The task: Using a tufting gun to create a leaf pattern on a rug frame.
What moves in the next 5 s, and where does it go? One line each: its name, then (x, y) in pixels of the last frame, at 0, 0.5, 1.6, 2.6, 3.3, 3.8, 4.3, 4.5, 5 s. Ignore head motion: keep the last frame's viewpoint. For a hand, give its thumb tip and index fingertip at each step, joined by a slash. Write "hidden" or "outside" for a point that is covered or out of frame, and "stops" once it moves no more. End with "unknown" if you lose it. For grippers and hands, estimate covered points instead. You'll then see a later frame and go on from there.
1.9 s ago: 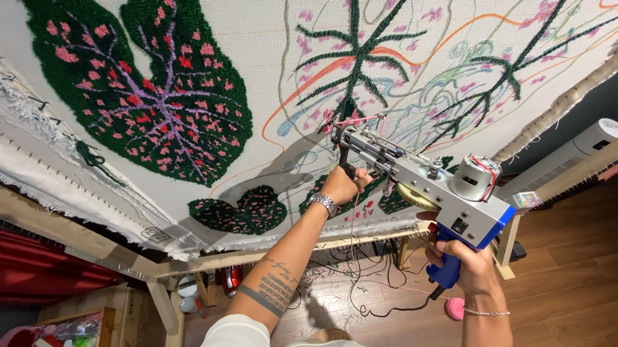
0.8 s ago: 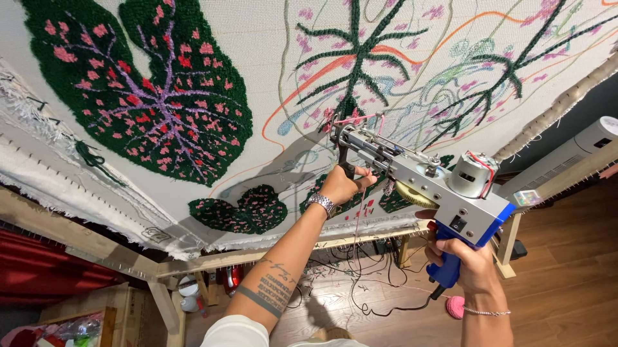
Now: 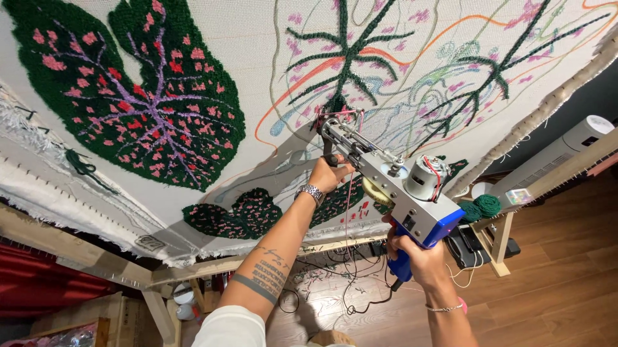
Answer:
silver and blue tufting gun: (403, 196) (404, 192) (448, 210) (457, 212) (466, 207) (467, 206) (466, 204) (464, 202) (458, 203)
left hand: (354, 167)/(344, 166) (355, 160)/(348, 160) (377, 175)/(373, 174) (385, 182)/(380, 182) (362, 168)/(371, 160) (337, 147)/(343, 150) (317, 128)/(311, 125) (314, 126)/(312, 125) (323, 151)/(321, 151)
right hand: (395, 238)/(388, 221) (399, 235)/(393, 216) (433, 245)/(440, 234) (455, 259)/(449, 238) (470, 264)/(461, 236) (471, 262)/(463, 233) (470, 261)/(460, 236) (469, 259)/(459, 235) (463, 260)/(457, 229)

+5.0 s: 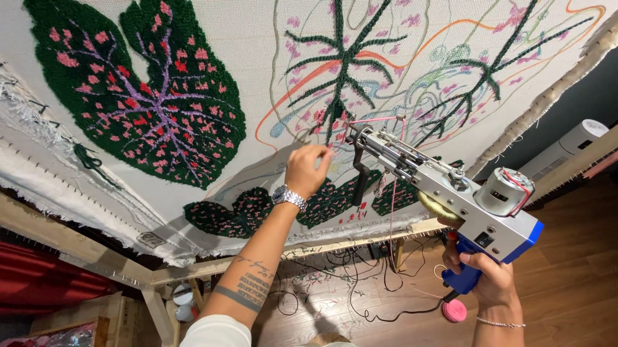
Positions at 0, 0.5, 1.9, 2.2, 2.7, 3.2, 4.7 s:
silver and blue tufting gun: (462, 201) (456, 205) (431, 193) (411, 193) (403, 194) (411, 193) (442, 199)
left hand: (328, 150)/(326, 150) (376, 187)/(383, 171) (369, 182)/(361, 178) (363, 168)/(357, 167) (356, 162)/(343, 167) (366, 158)/(364, 151) (379, 178)/(376, 184)
right hand: (467, 258)/(460, 228) (463, 260)/(452, 234) (432, 239)/(419, 207) (412, 235)/(406, 211) (397, 238)/(391, 219) (410, 236)/(405, 215) (447, 250)/(437, 217)

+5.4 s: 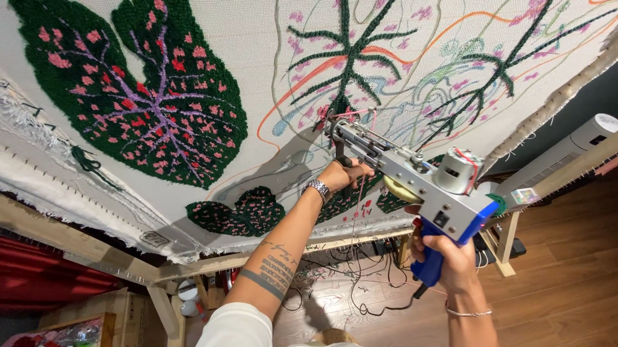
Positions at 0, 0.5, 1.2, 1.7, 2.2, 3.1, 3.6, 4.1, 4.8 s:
silver and blue tufting gun: (428, 191) (404, 203) (404, 195) (419, 195) (465, 212) (453, 208) (445, 200) (438, 193) (411, 187)
left hand: (370, 168)/(371, 173) (352, 169)/(348, 167) (345, 165)/(358, 155) (352, 168)/(361, 154) (394, 179)/(399, 167) (382, 180)/(381, 182) (379, 178)/(373, 184) (375, 178)/(373, 179) (358, 160)/(346, 163)
right hand: (428, 241)/(416, 211) (389, 239)/(391, 231) (390, 236)/(387, 220) (408, 240)/(406, 224) (465, 266)/(459, 239) (454, 262)/(448, 240) (446, 252)/(436, 228) (439, 246)/(420, 220) (404, 233)/(398, 213)

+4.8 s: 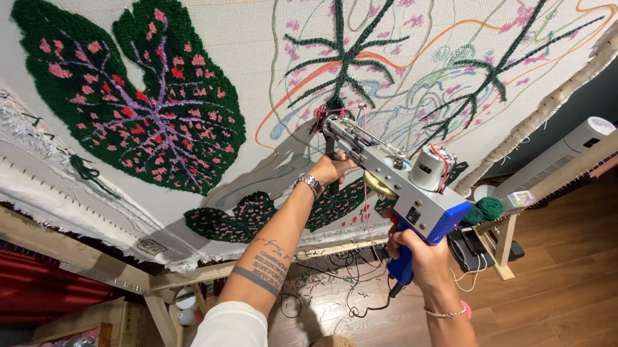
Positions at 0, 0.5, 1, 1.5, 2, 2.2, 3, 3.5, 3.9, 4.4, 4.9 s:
silver and blue tufting gun: (407, 188) (410, 190) (446, 196) (471, 201) (444, 194) (445, 195) (433, 188) (397, 184) (397, 186) (408, 183) (427, 185)
left hand: (355, 163)/(343, 166) (360, 160)/(363, 153) (380, 171)/(371, 179) (393, 170)/(391, 177) (381, 178)/(368, 188) (380, 180)/(379, 183) (370, 166)/(371, 174) (353, 156)/(349, 156) (350, 156)/(344, 155) (350, 152)/(347, 151) (356, 158)/(356, 149)
right hand: (400, 233)/(394, 213) (403, 235)/(397, 217) (444, 252)/(436, 225) (472, 260)/(451, 225) (449, 249)/(434, 216) (448, 248)/(436, 214) (433, 241)/(424, 211) (395, 228)/(392, 211) (391, 229)/(388, 219) (399, 230)/(392, 215) (421, 234)/(419, 216)

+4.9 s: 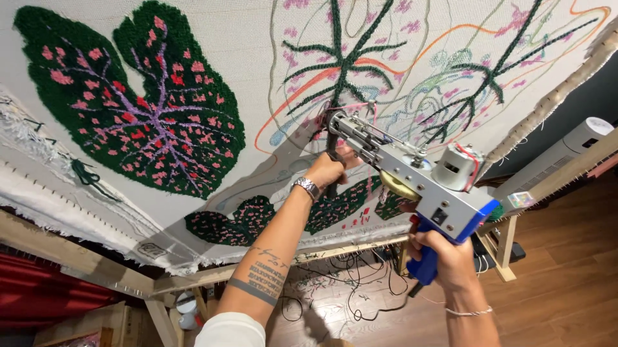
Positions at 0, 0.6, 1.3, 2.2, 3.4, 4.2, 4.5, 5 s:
silver and blue tufting gun: (426, 186) (475, 198) (477, 201) (474, 203) (470, 203) (467, 209) (456, 209) (447, 205)
left hand: (356, 161)/(355, 151) (388, 161)/(396, 161) (316, 125)/(310, 123) (315, 131)/(311, 132) (311, 120)/(310, 118) (309, 115)/(307, 113) (318, 138)/(310, 151) (375, 179)/(370, 187)
right hand: (421, 234)/(418, 217) (476, 253)/(465, 213) (481, 258)/(475, 227) (479, 259)/(470, 219) (475, 260)/(467, 225) (473, 267)/(460, 236) (461, 265)/(453, 237) (454, 257)/(443, 232)

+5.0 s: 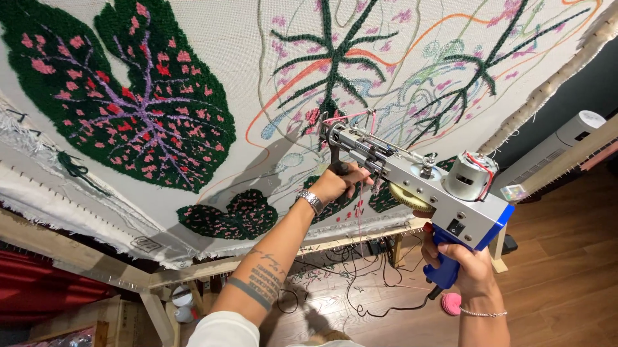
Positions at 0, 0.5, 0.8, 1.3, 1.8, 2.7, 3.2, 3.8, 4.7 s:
silver and blue tufting gun: (437, 196) (432, 191) (429, 188) (409, 187) (365, 190) (373, 188) (388, 188) (433, 202) (472, 200)
left hand: (366, 171)/(362, 179) (362, 172)/(367, 174) (364, 174)/(361, 174) (345, 171)/(350, 162) (328, 155)/(325, 156) (323, 146)/(325, 150) (331, 148)/(333, 150) (376, 169)/(382, 154) (391, 165)/(396, 164)
right hand: (444, 248)/(433, 223) (437, 242)/(426, 212) (434, 240)/(422, 211) (409, 239)/(403, 210) (354, 233)/(360, 220) (363, 231)/(363, 220) (378, 232)/(378, 221) (434, 251)/(434, 231) (471, 256)/(464, 227)

